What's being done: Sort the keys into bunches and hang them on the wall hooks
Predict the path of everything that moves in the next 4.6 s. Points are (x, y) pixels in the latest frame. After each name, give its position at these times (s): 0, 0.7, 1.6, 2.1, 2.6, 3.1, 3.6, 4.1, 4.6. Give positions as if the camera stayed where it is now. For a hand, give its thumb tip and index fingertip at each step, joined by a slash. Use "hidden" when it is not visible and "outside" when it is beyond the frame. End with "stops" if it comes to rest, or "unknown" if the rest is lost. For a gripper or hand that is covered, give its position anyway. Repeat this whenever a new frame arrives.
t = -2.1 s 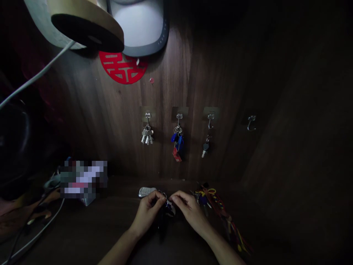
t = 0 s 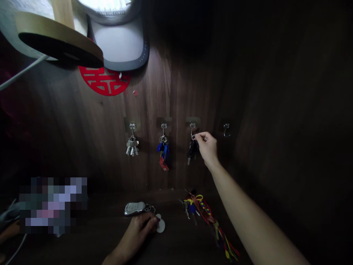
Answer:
key ring with silver oval fob: (141, 210) (141, 210) (151, 220) (157, 226) (158, 227) (156, 222) (158, 219) (158, 229) (158, 232)
left hand: (159, 216)/(157, 232) (158, 216)/(156, 231) (140, 206)/(142, 204) (146, 219)/(154, 207) (150, 219)/(149, 220) (154, 212)/(154, 221) (155, 217)/(161, 210) (158, 219)/(158, 212) (155, 217)/(150, 211)
right hand: (196, 134)/(196, 137) (200, 150)/(197, 147) (175, 201)/(172, 202) (167, 216)/(161, 220) (167, 216)/(161, 221) (160, 221)/(156, 222) (163, 212)/(159, 211) (163, 211)/(161, 211) (159, 216)/(157, 217)

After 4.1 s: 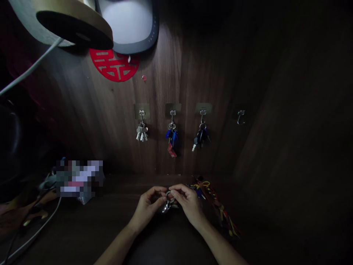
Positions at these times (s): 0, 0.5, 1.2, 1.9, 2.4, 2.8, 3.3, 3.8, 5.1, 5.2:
key ring with silver oval fob: (167, 204) (167, 206) (187, 182) (201, 140) stops
keys on tangled red, yellow and brown cords: (214, 200) (214, 200) (214, 200) (214, 200) (214, 200) (214, 200) (214, 200) (214, 200) (196, 206) (194, 206)
left hand: (167, 197)/(167, 191) (164, 195)/(159, 190) (160, 199)/(163, 199) (160, 198)/(163, 199) (161, 197)/(163, 199) (161, 197)/(163, 199) (162, 199)/(164, 200) (163, 199)/(165, 200) (167, 197)/(172, 198) (165, 196)/(170, 200)
right hand: (172, 190)/(169, 191) (168, 195)/(166, 196) (191, 170)/(189, 174) (209, 121)/(209, 126) (205, 123)/(205, 127) (213, 134)/(212, 129) (216, 169)/(212, 167) (214, 184)/(211, 181) (200, 189)/(197, 185) (200, 191)/(194, 185)

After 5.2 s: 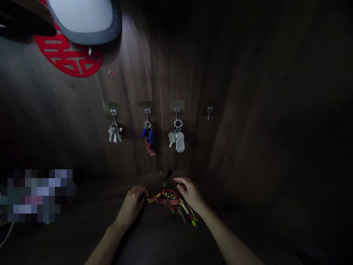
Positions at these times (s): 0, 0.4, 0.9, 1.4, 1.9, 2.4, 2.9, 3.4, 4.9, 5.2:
small keys on black clip: (167, 179) (167, 179) (176, 186) (165, 180) (167, 182) (165, 183) (167, 183) (166, 185) (200, 150) (212, 129)
keys on tangled red, yellow and brown cords: (171, 201) (162, 203) stops
left hand: (144, 197)/(149, 199) (132, 194)/(140, 192) (139, 192)/(147, 184) (154, 195)/(159, 186) (165, 200)/(167, 196) (165, 197)/(165, 195) (166, 196)/(165, 198) (164, 192)/(167, 188) (166, 202)/(169, 202) (166, 202)/(169, 203)
right hand: (178, 185)/(173, 181) (165, 192)/(160, 188) (176, 189)/(174, 184) (168, 182)/(167, 184) (168, 180)/(167, 180) (166, 182)/(163, 182) (169, 180)/(166, 180) (169, 179)/(166, 177) (201, 146)/(202, 145) (212, 125)/(214, 123)

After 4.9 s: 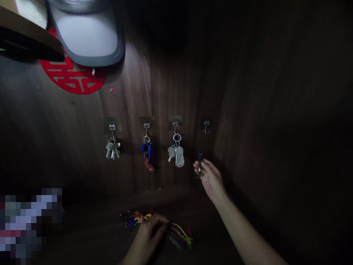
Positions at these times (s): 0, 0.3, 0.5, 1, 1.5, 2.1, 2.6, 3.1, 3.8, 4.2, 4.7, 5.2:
small keys on black clip: (200, 166) (210, 144) (210, 143) (207, 144) (204, 143) stops
key on short red cord: hidden hidden hidden hidden hidden hidden hidden (161, 210) (169, 229) (170, 236) (166, 233) (162, 221)
keys on tangled red, yellow and brown cords: (164, 227) (164, 227) (164, 227) (164, 227) (164, 227) (164, 227) (151, 227) (153, 216) (152, 215) (152, 217) (153, 216) (149, 216)
left hand: (166, 226)/(170, 226) (166, 226)/(169, 227) (166, 225)/(170, 227) (167, 226)/(170, 227) (166, 227)/(170, 229) (162, 229)/(168, 230) (146, 219)/(149, 213) (143, 209)/(144, 214) (133, 202)/(133, 207) (133, 203)/(133, 202) (144, 212)/(149, 209) (161, 227)/(162, 225)
right hand: (201, 162)/(202, 160) (210, 140)/(212, 138) (210, 137)/(211, 136) (204, 142)/(208, 141) (200, 162)/(202, 160) (174, 191)/(175, 190) (159, 226)/(155, 221) (166, 204)/(167, 208) (173, 199)/(173, 201) (172, 203)/(171, 204) (165, 225)/(163, 229) (159, 211)/(160, 213)

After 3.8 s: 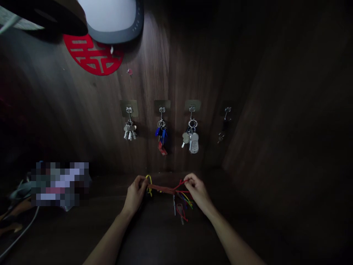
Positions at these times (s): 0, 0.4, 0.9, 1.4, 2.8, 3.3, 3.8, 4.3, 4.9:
key on short red cord: (180, 206) (181, 211) (178, 209) (174, 198) (184, 181) (233, 135) (229, 127) (228, 129) (225, 131)
left hand: (148, 179)/(148, 183) (147, 181)/(147, 180) (158, 189)/(162, 186) (174, 203)/(174, 202) (169, 197)/(169, 198) (168, 199)/(168, 204) stops
right hand: (185, 182)/(185, 183) (184, 185)/(183, 185) (177, 202)/(175, 204) (172, 189)/(173, 191) (184, 176)/(184, 181) (234, 124)/(234, 128) (230, 117)/(231, 121) (225, 128)/(226, 130) (209, 159)/(210, 157)

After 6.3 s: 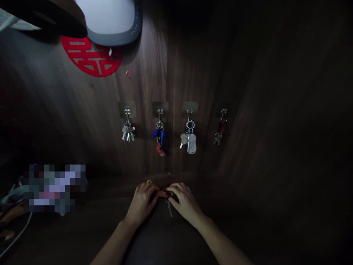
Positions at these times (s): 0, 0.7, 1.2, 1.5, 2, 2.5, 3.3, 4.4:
keys on tangled red, yellow and brown cords: (163, 194) (168, 189) (177, 196) (178, 197) (176, 200) (174, 200) (171, 199) (178, 196)
left hand: (157, 196)/(161, 192) (159, 194)/(160, 182) (153, 192)/(158, 187) (164, 201)/(172, 194) (175, 212)/(171, 219) (172, 199)/(171, 194) (160, 187)/(160, 190) (162, 187)/(163, 191)
right hand: (172, 198)/(165, 192) (176, 182)/(175, 190) (194, 173)/(190, 176) (191, 176)/(184, 177) (190, 175)/(183, 175) (178, 182)/(169, 183) (175, 184)/(168, 186) (183, 179)/(181, 184)

